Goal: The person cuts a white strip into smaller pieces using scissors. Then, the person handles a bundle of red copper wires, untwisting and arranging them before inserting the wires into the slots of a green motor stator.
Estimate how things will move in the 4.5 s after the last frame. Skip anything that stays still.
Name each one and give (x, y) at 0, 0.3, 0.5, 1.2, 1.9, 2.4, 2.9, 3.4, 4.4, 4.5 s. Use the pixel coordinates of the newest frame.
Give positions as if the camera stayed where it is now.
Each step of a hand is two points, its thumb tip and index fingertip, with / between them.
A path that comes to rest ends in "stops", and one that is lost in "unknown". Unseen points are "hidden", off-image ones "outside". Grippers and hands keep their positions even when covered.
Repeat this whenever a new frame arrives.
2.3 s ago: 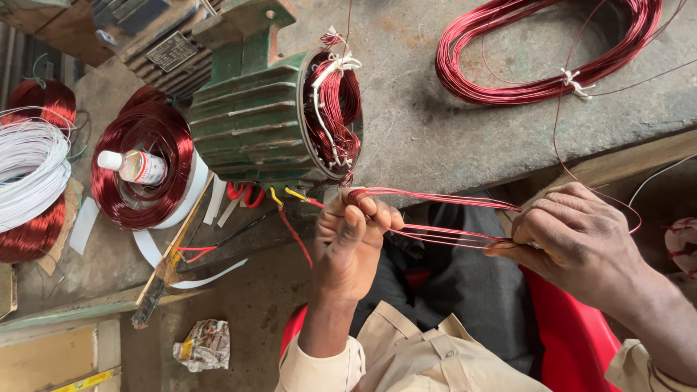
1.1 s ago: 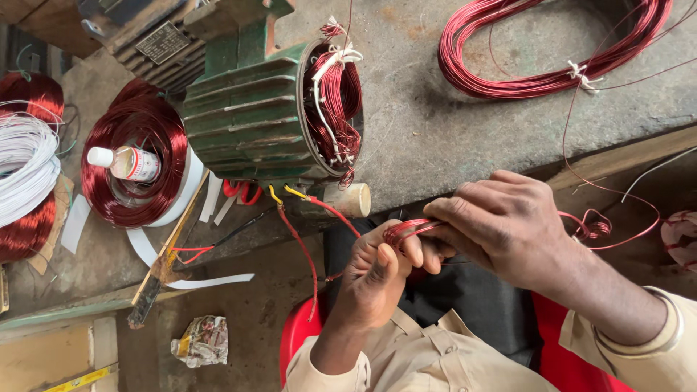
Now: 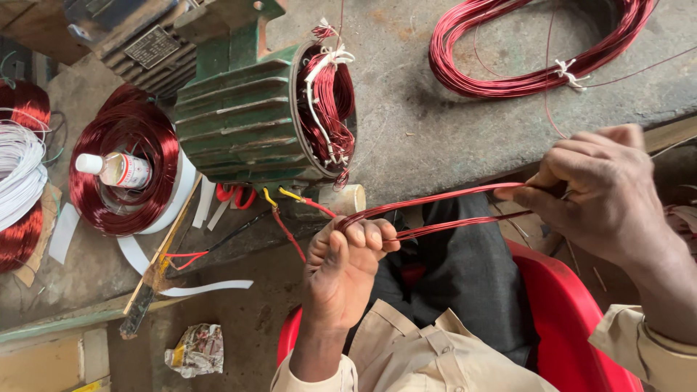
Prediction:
thin red copper wire coil: (441, 212) (439, 215) (437, 212) (444, 218) (441, 232) (550, 238) (436, 270) (395, 272) (400, 287) (405, 284)
left hand: (334, 245)/(360, 247) (332, 236)/(360, 238) (328, 237)/(356, 238) (324, 231)/(351, 241) (343, 237)/(375, 247) (357, 272)/(386, 256) (380, 323)/(377, 312) outside/(315, 378) outside/(319, 388) outside
right hand: (507, 201)/(552, 198) (516, 218)/(518, 181) (498, 254)/(500, 195) (495, 236)/(528, 223) (473, 253)/(477, 231) (576, 259)/(576, 239) (476, 288)/(460, 271) (418, 283)/(412, 269) (449, 302)/(428, 281) (444, 301)/(426, 281)

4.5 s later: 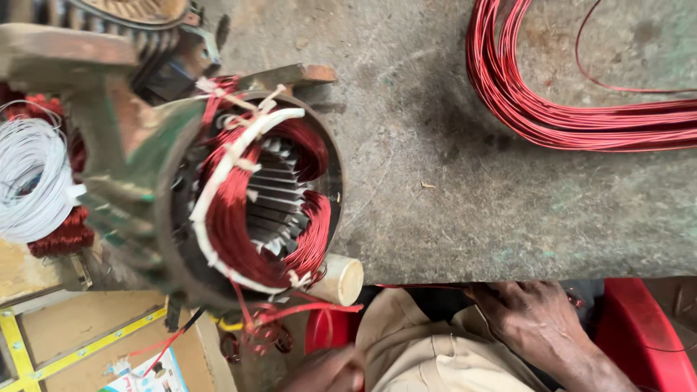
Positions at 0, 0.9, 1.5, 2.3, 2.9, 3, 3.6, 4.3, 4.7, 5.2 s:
thin red copper wire coil: (441, 286) outside (413, 329) (393, 305) (424, 345) (417, 340) (399, 303) (370, 290) (372, 288) (421, 356)
left hand: (351, 380)/(344, 371) outside (324, 388)/(291, 367) (323, 366)/(296, 341) (346, 385)/(308, 369) (347, 383)/(307, 367) (320, 360)/(301, 326) (291, 324)/(279, 324) (310, 348)/(289, 327) (333, 388)/(304, 363)
right hand: (488, 313)/(468, 286) outside outside (643, 354)/(614, 305) (609, 316)/(660, 343) (620, 296)/(680, 311) outside outside outside outside

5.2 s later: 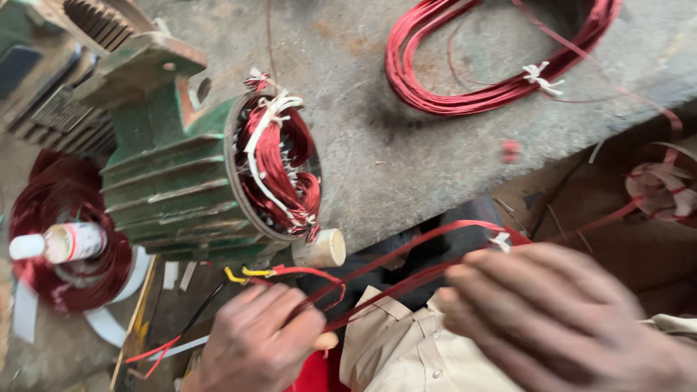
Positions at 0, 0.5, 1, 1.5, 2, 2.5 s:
thin red copper wire coil: (397, 267) (435, 262) (414, 208) (409, 236) (418, 252) (392, 226)
left hand: (333, 343)/(304, 328) (356, 313)/(348, 291) (86, 265)/(45, 249) (142, 282)/(148, 264) outside/(15, 320) outside
right hand: (468, 319)/(454, 291) (454, 323)/(413, 278) (425, 261)/(383, 211) (369, 270)/(331, 228) (350, 278)/(329, 251) (339, 284)/(323, 244)

